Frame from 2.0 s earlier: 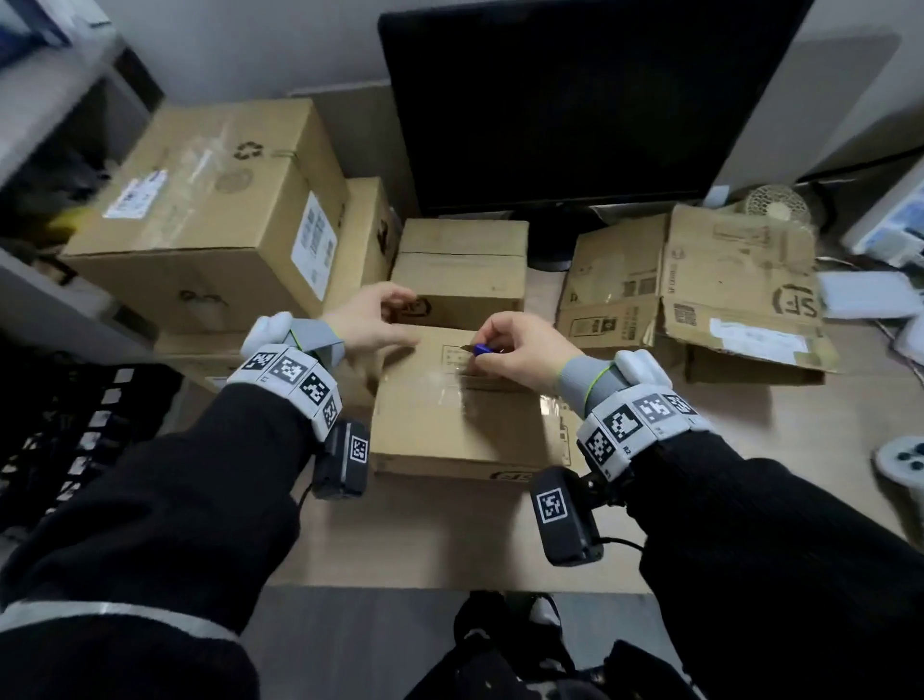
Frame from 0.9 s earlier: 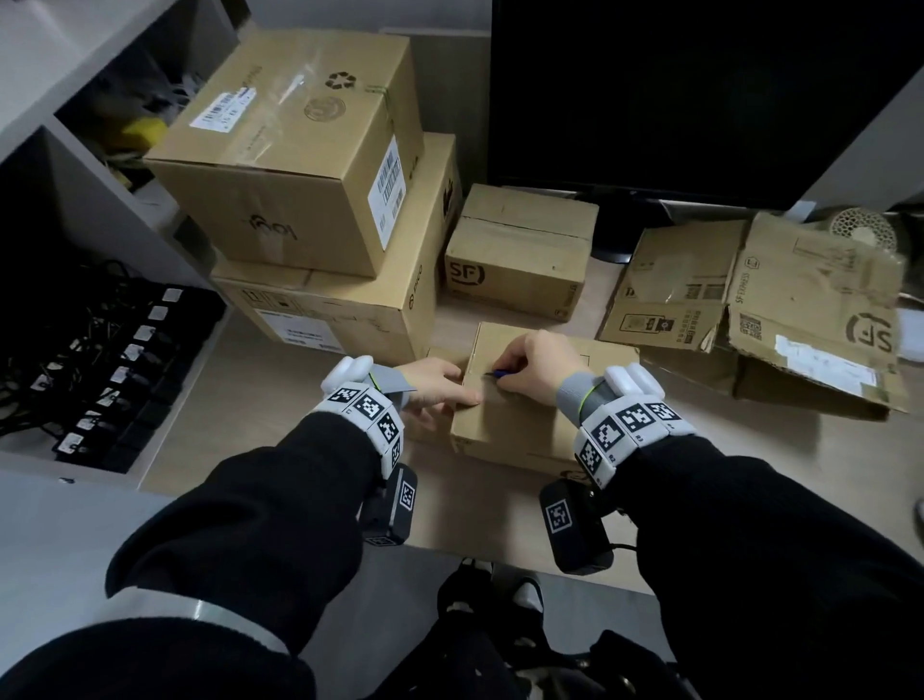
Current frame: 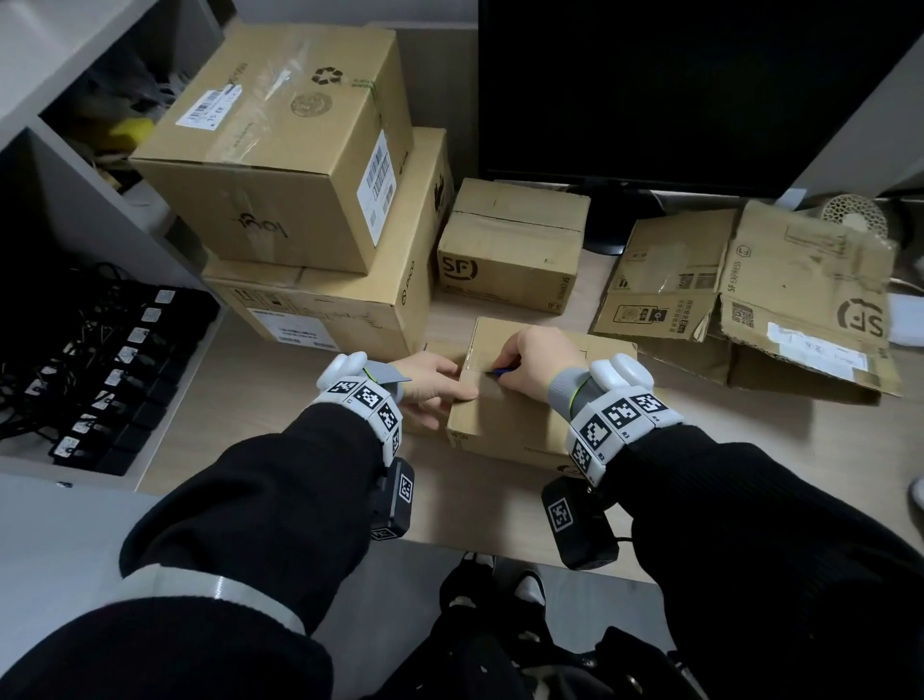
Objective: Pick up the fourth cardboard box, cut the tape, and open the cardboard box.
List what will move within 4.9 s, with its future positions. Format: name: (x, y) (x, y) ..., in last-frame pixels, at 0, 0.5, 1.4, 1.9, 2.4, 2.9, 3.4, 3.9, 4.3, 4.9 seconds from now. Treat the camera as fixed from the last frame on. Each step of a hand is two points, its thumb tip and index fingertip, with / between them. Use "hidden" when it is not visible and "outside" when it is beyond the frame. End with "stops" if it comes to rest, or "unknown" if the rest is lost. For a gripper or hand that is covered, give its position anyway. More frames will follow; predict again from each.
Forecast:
small SF cardboard box with white label: (520, 404) (541, 398) (555, 398) (570, 401) (572, 401) (558, 384) (537, 394) (555, 387) (539, 390) (584, 272)
blue box cutter: (500, 372) (568, 385) (664, 403) (654, 365) (652, 370) (652, 349) (628, 350) (661, 321) (670, 329) (684, 342)
left hand: (476, 394)/(473, 390) (474, 395)/(470, 390) (483, 394)/(479, 389) (560, 456)/(564, 386) (552, 464)/(560, 392) (534, 423)/(526, 400) (512, 433)/(520, 430) (514, 408)/(488, 359) (485, 347)/(479, 321) (520, 214)/(529, 204)
right hand: (504, 373)/(493, 370) (575, 388)/(563, 382) (674, 410)/(661, 406) (621, 378)/(655, 369) (628, 405)/(657, 368) (621, 372)/(639, 366) (581, 381)/(617, 350) (643, 304)/(663, 331) (557, 388)/(682, 336) (625, 313)/(648, 334)

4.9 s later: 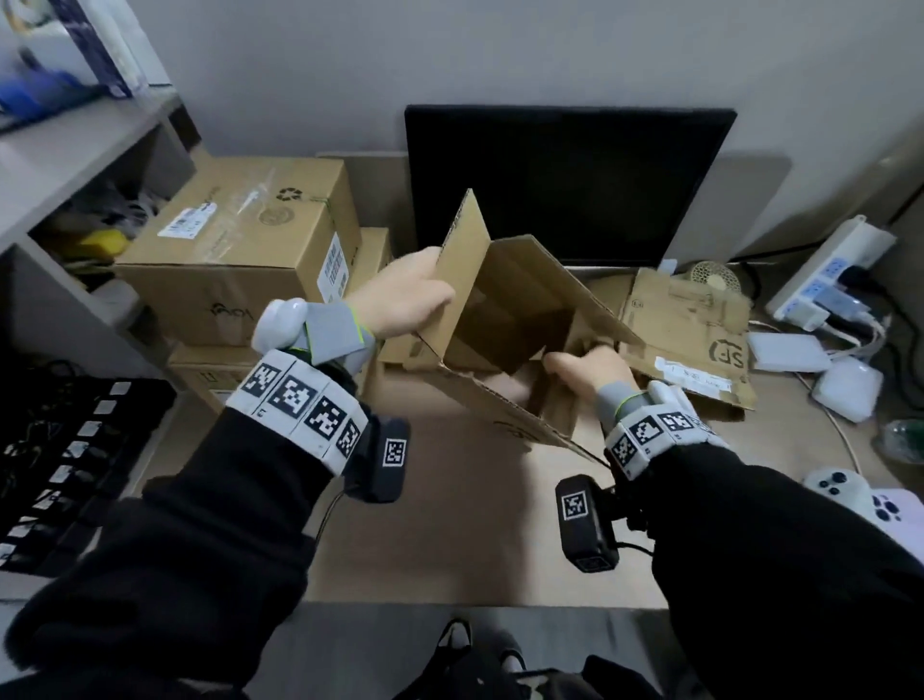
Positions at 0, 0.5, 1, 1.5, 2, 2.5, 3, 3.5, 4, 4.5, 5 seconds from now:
small SF cardboard box with white label: (505, 329) (505, 280) (510, 421) (510, 437) (499, 452) (478, 483) (514, 408) (606, 323) (634, 347) (620, 398) (614, 392)
blue box cutter: (593, 378) (602, 386) (638, 513) (648, 544) (622, 449) (614, 485) (676, 421) hidden hidden hidden hidden
left hand: (449, 289)/(455, 281) (407, 239)/(447, 214) (414, 459)/(449, 423) (502, 456)/(482, 418) (489, 477)/(459, 429) (445, 477)/(378, 430) (475, 400)/(400, 347) (574, 292)/(524, 240) (608, 303)/(582, 276) (594, 380)/(559, 339) (574, 341)/(558, 323)
right hand: (544, 360)/(566, 376) (582, 330)/(580, 338) (599, 463)/(596, 461) (602, 515)/(602, 512) (599, 458)/(615, 457) (589, 517)/(598, 502) (639, 436)/(648, 432) (741, 348)/(741, 367) (714, 359)/(726, 374) (718, 411)/(731, 417) (684, 377)/(714, 373)

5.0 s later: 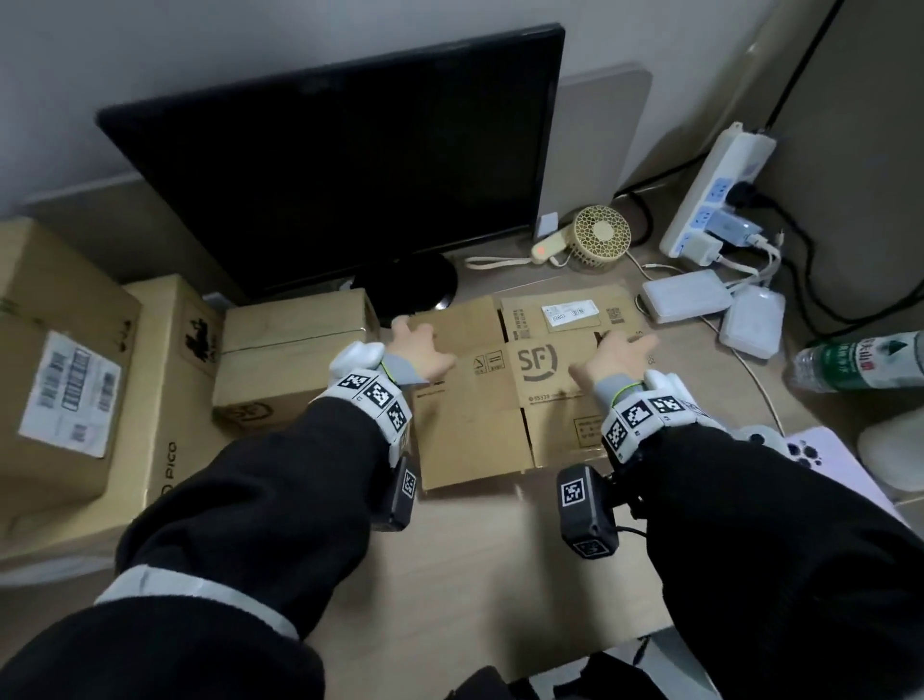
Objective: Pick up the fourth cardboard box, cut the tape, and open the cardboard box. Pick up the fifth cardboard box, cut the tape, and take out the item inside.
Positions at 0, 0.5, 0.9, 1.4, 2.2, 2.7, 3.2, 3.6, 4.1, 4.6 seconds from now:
small SF cardboard box with white label: (520, 382) (552, 363) stops
small plain-topped SF cardboard box: (293, 354) (309, 353) (308, 351) (309, 386) (312, 488) (318, 475) stops
blue box cutter: hidden (429, 351) (386, 347) (383, 370) (407, 477) (401, 456) (395, 436) (391, 437) (391, 437) (393, 448)
left hand: (447, 360)/(428, 336) (312, 353)/(292, 337) (312, 346)/(265, 319) (312, 389)/(270, 362) (311, 486)/(269, 459) (375, 431)/(350, 388) (359, 424)/(352, 389) stops
right hand: (577, 373)/(609, 357) (416, 368)/(418, 369) (368, 360)/(377, 369) (368, 392)/(385, 390) (386, 504)/(396, 499) (414, 444)/(414, 454) (393, 437)/(388, 440) (397, 438)/(392, 443) (395, 439)/(389, 443) (400, 447)/(394, 452)

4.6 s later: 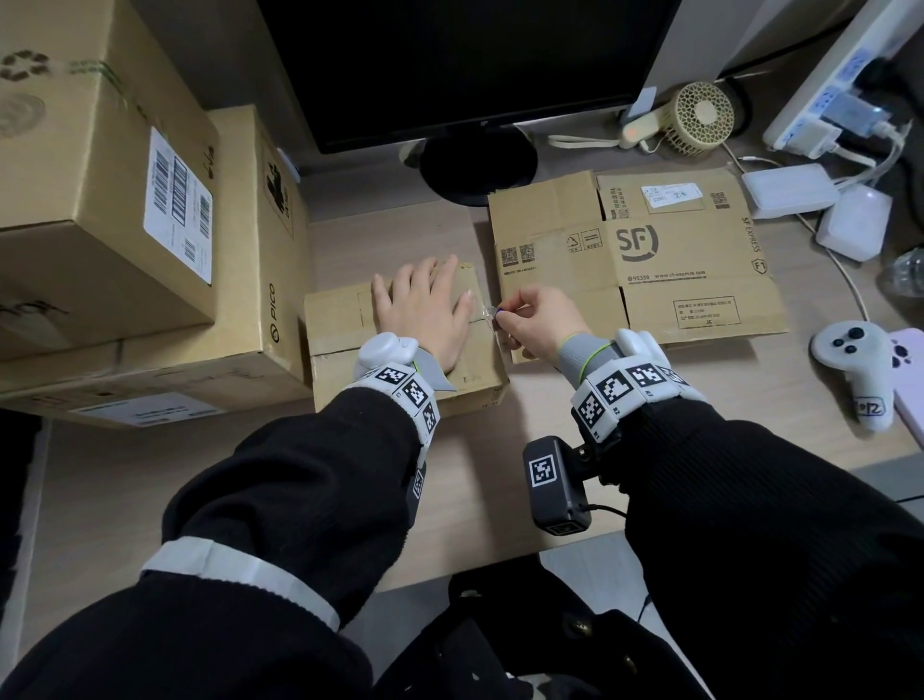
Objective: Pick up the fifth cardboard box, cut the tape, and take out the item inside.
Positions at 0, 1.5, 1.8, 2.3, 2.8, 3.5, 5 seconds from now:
small SF cardboard box with white label: (632, 260) (632, 260) (632, 260) (632, 260) (643, 268) (627, 211) (627, 211)
small plain-topped SF cardboard box: (404, 343) (429, 356) (439, 368) (427, 378) (441, 382) (478, 371) (481, 375)
blue box cutter: (498, 312) hidden hidden (551, 356) (576, 345) (606, 331) (546, 322)
left hand: (462, 288)/(448, 254) (511, 401)/(537, 344) (438, 300)/(395, 276) (452, 332)/(386, 280) (467, 338)/(383, 263) (525, 356)/(498, 280) (509, 287)/(491, 293)
right hand: (503, 313)/(502, 315) (536, 286)/(539, 287) (512, 303)/(510, 313) (530, 329)/(531, 337) (607, 334)/(618, 343) (570, 287)/(573, 290) (548, 322)/(554, 321)

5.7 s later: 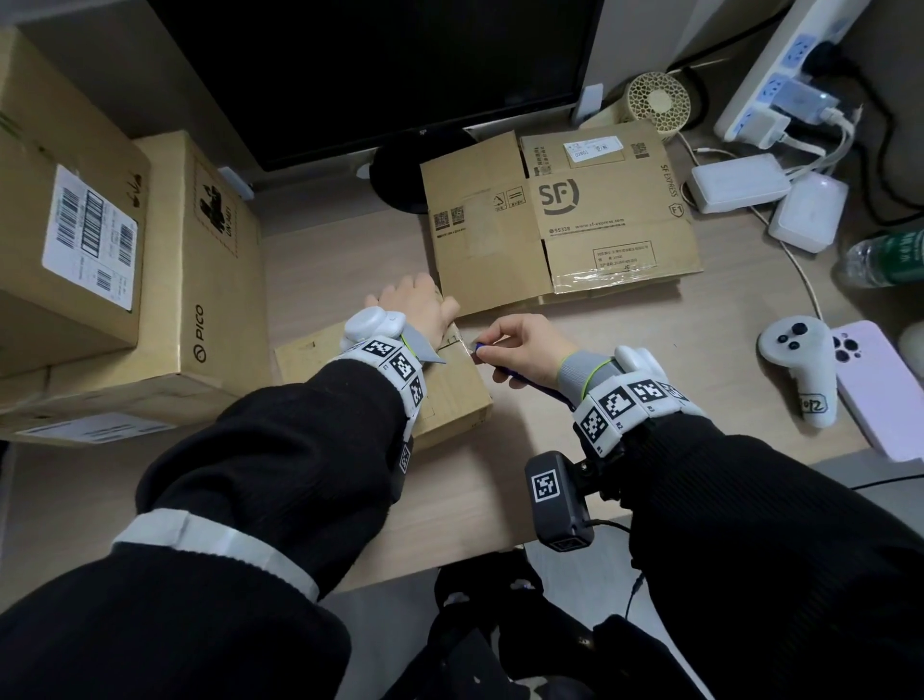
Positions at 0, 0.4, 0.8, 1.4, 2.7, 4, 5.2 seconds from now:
small plain-topped SF cardboard box: (419, 382) (419, 381) (418, 382) (415, 380) (387, 388) (371, 402) (386, 373)
blue box cutter: (505, 369) (520, 384) (469, 323) (461, 314) (396, 344) (305, 408) (450, 343)
left hand: (443, 297)/(424, 298) (442, 299)/(424, 300) (441, 297)/(431, 308) (437, 296)/(431, 309) (324, 356)/(316, 340) (296, 389)/(288, 351) (287, 360)/(303, 306)
right hand: (479, 353)/(480, 349) (486, 368)/(492, 364) (470, 324)/(474, 323) (459, 317)/(462, 317) (402, 352)/(387, 349) (314, 406)/(290, 409) (462, 338)/(441, 347)

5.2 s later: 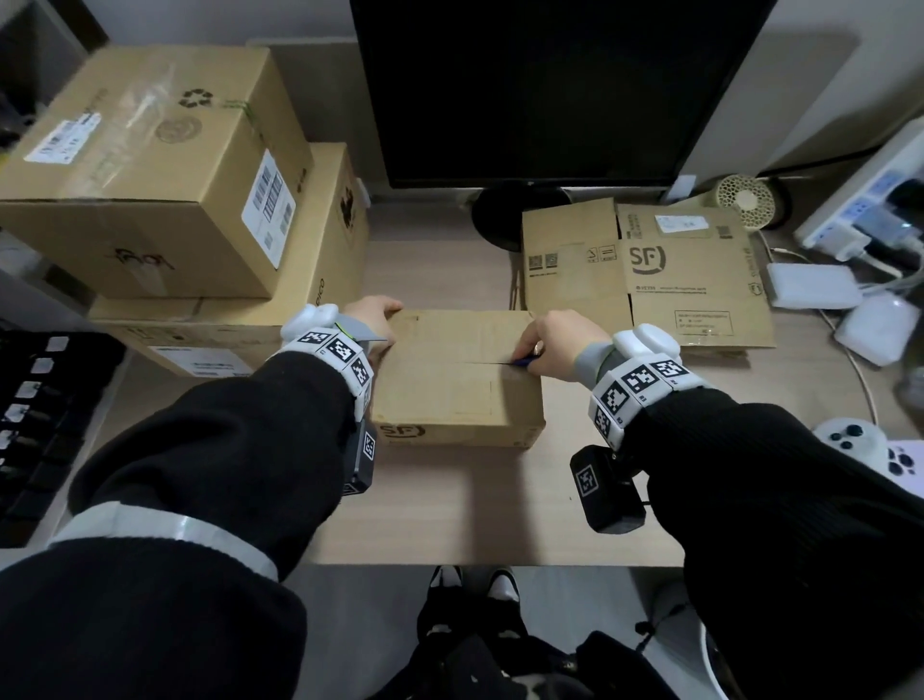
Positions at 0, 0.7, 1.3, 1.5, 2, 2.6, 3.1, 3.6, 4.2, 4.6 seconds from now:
small plain-topped SF cardboard box: (456, 375) (458, 373) (465, 379) (463, 379) (470, 387) (481, 401) (464, 404) (462, 376) (453, 343) (455, 351)
blue box cutter: (523, 361) (571, 349) (528, 345) (528, 344) (552, 357) (550, 351) (510, 325) (494, 303) (496, 309) (545, 284)
left hand: (380, 341)/(401, 301) (387, 337)/(404, 299) (455, 367)/(457, 306) (454, 359)/(456, 315) (440, 299)/(431, 312) (460, 359)/(428, 333) (444, 340)/(450, 320) (451, 297)/(451, 297) (463, 355)/(453, 336) (448, 421)/(446, 357)
right hand: (534, 359)/(513, 363) (580, 361)/(569, 358) (515, 369)/(532, 343) (519, 371)/(538, 339) (521, 374)/(550, 362) (526, 377)/(548, 360) (485, 357)/(523, 324) (473, 320)/(510, 331) (476, 320)/(524, 310) (528, 288)/(541, 314)

